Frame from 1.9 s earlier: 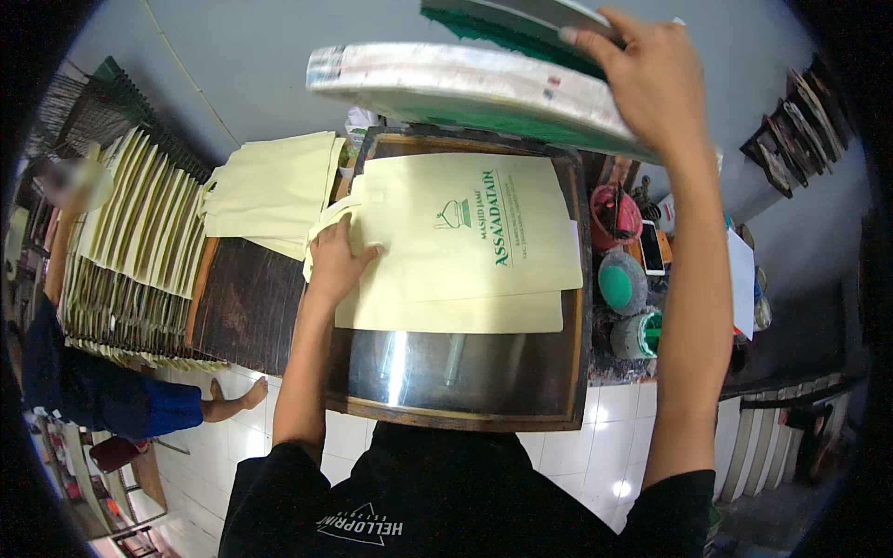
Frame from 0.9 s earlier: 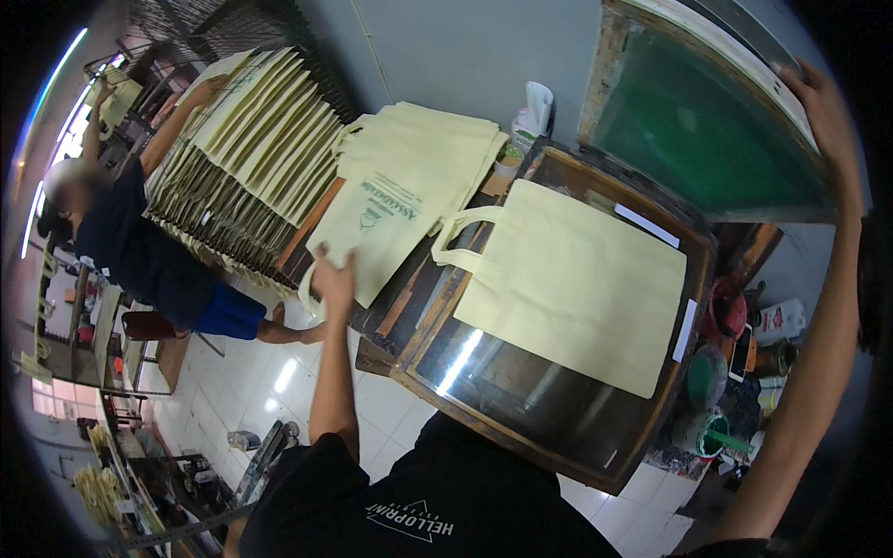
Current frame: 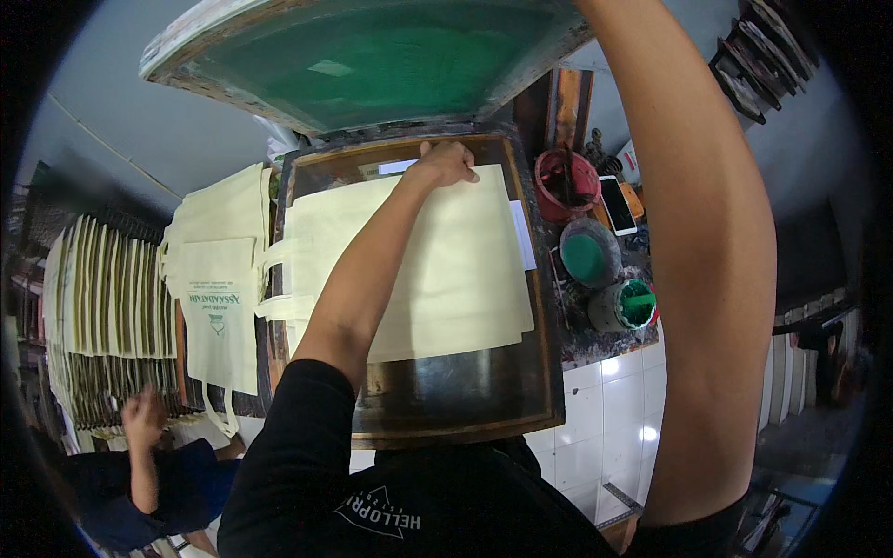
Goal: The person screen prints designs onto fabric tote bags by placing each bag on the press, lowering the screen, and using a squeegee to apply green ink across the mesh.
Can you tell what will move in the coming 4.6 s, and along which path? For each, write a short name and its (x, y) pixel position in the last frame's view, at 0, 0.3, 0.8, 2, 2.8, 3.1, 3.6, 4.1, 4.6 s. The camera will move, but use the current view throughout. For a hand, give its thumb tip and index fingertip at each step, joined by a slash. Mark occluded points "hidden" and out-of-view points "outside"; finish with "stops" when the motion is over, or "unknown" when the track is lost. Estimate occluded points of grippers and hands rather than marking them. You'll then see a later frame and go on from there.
screen printing frame with green mesh: (377, 59) (379, 59) (375, 63) (418, 248) (416, 254) (409, 250) (409, 250) (409, 250) (396, 247)
metal-handled squeegee: hidden hidden hidden (414, 298) (390, 149) (393, 138) (394, 197) (406, 329) (394, 334)
cream fabric tote bag: (412, 262) (410, 264) (406, 260) (308, 281) stops
left hand: (474, 186)/(469, 171) (516, 224)/(493, 176) (515, 222)/(485, 174) (415, 371)/(423, 383) (398, 381)/(416, 380) (391, 356)/(407, 354) (364, 199)/(360, 188) (368, 334)/(367, 324) (347, 370)/(250, 334)
right hand: outside outside outside (440, 307)/(453, 301) (413, 151)/(416, 138) (405, 144)/(429, 129) (404, 205)/(440, 185) (428, 334)/(458, 316) (469, 329)/(454, 310)

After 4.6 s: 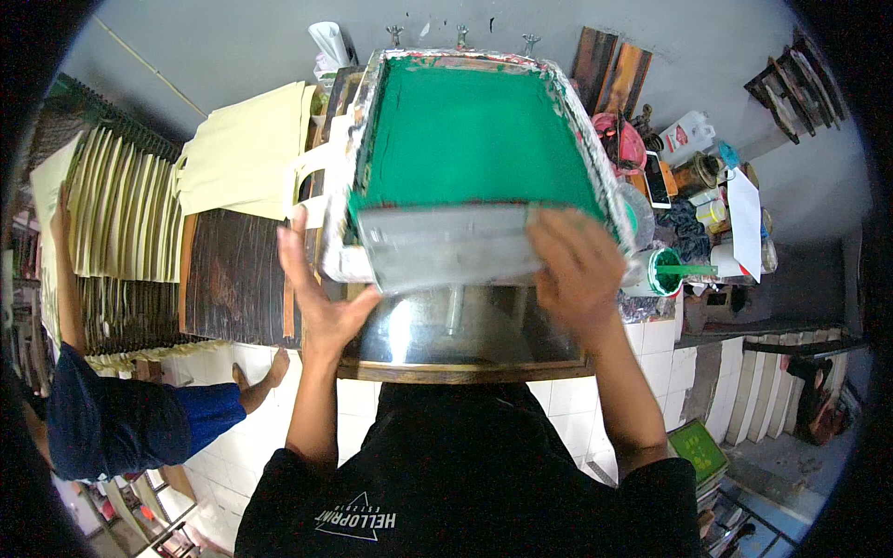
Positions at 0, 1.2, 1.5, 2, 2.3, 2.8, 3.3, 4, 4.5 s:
screen printing frame with green mesh: (474, 156) outside outside (502, 14) (490, 27) (469, 50) (471, 173) stops
metal-handled squeegee: (460, 246) hidden hidden hidden hidden outside (458, 257) (448, 61) (454, 102)
cream fabric tote bag: (335, 160) (251, 191) (240, 178) (240, 178) (240, 178) (240, 178) (240, 178) hidden hidden
cream fabric tote bag: hidden (425, 189) (443, 190) (453, 189) (446, 190) (236, 287) stops
left hand: (392, 285)/(292, 229) (194, 257)/(171, 264) (447, 169)/(419, 137) (565, 167)/(546, 123) (566, 165)/(544, 121) (528, 131)/(512, 98) (459, 303)/(465, 315) (452, 317)/(471, 324) (427, 100)/(419, 91)

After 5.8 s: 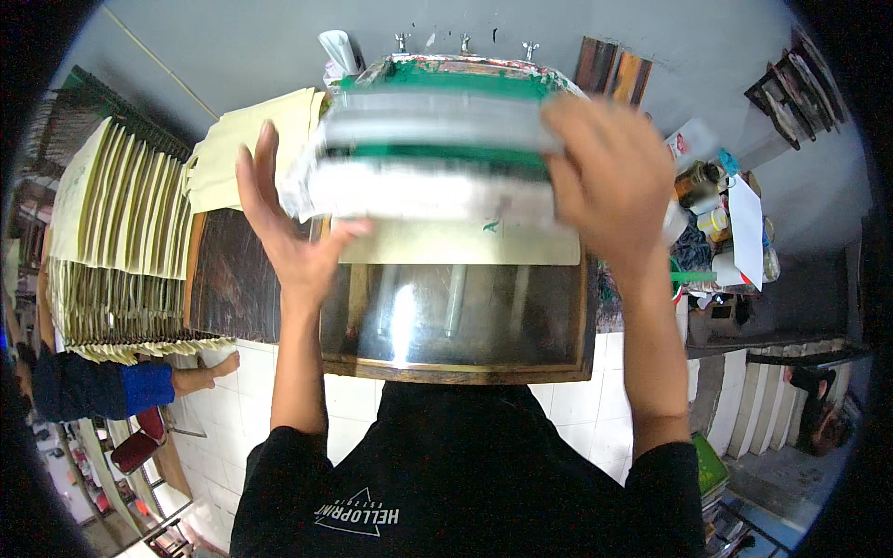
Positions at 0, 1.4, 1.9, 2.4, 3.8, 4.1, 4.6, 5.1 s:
screen printing frame with green mesh: (453, 139) hidden hidden hidden outside outside outside (451, 49)
metal-handled squeegee: (446, 123) hidden hidden hidden hidden hidden hidden outside
cream fabric tote bag: hidden (257, 155) (254, 153) (240, 126) (444, 207) (445, 205) (446, 203) (340, 158)
left hand: (374, 223)/(252, 145) (250, 232)/(234, 217) (291, 182)/(285, 180) (221, 138)/(232, 140) (560, 179)/(541, 136) (559, 177)/(535, 128) (565, 173)/(533, 124) (551, 157)/(531, 116)

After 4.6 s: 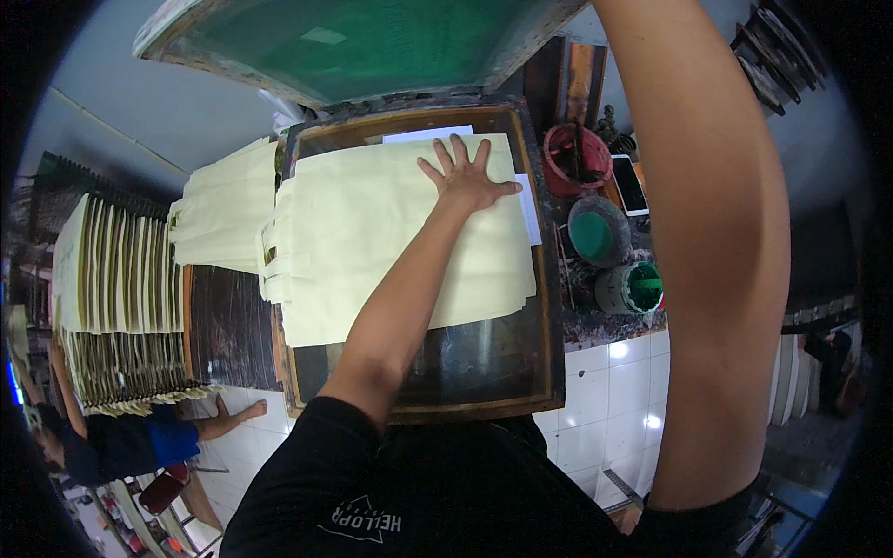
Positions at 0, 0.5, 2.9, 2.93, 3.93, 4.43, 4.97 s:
screen printing frame with green mesh: (370, 39) (330, 117) (411, 225) (411, 225) (370, 207) (345, 70) (376, 39)
metal-handled squeegee: hidden (342, 34) (400, 187) (401, 192) (356, 241) hidden hidden
cream fabric tote bag: (407, 237) (287, 220) (287, 220) (287, 220) (287, 220) (396, 210) (260, 257)
left hand: (521, 191)/(482, 143) (472, 199)/(454, 151) (367, 191)/(363, 180) (367, 197)/(363, 186) (305, 323)/(210, 267) (330, 257)/(303, 245) (192, 256)/(167, 254)
right hand: outside (394, 37)/(417, 19) (413, 197)/(448, 177) (413, 203)/(449, 182) (451, 248)/(451, 232) outside outside

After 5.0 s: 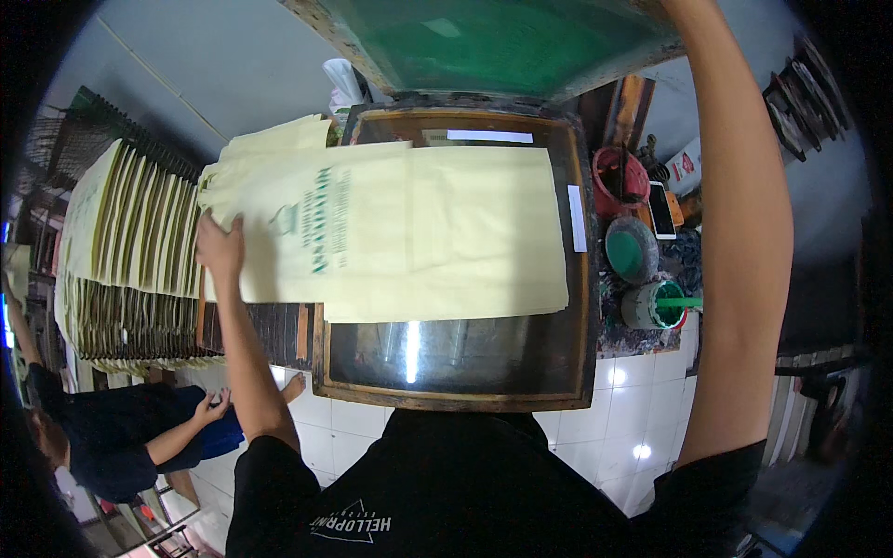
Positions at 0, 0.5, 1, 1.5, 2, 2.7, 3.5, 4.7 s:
screen printing frame with green mesh: (488, 39) (476, 40) (470, 41) (472, 67) (476, 208) (484, 216) (472, 216) (477, 206)
metal-handled squeegee: hidden hidden hidden hidden (465, 268) (467, 162) (458, 137) (459, 299)
cream fabric tote bag: (467, 234) (462, 230) (464, 229) (350, 237) stops
left hand: (234, 216)/(207, 210) (559, 199)/(536, 154) (566, 198)/(541, 154) (560, 159)/(532, 127) (459, 335)/(465, 348) (458, 346)/(464, 355) (434, 136)/(429, 121) (407, 332)/(345, 271)
right hand: outside outside outside outside (490, 276)/(507, 268) (491, 171)/(501, 160) (470, 152)/(500, 138) (515, 306)/(513, 290)

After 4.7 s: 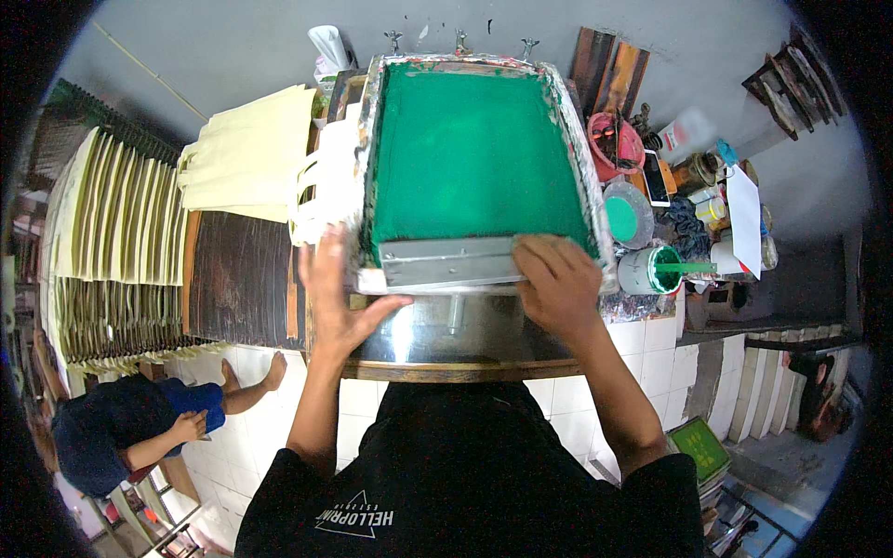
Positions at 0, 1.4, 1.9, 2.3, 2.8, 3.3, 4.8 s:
screen printing frame with green mesh: (474, 165) outside (480, 46) (477, 86) (474, 134) (470, 174) (470, 175)
metal-handled squeegee: (460, 261) hidden hidden hidden (463, 94) (466, 232) (455, 127)
cream fabric tote bag: hidden (439, 198) (452, 194) (452, 193) (463, 255) stops
left hand: (405, 300)/(338, 235) (543, 161)/(516, 120) (564, 163)/(541, 119) (565, 160)/(540, 114) (456, 226)/(466, 215) (452, 301)/(460, 311) (428, 126)/(423, 115)
right hand: (520, 268)/(518, 250) outside unknown

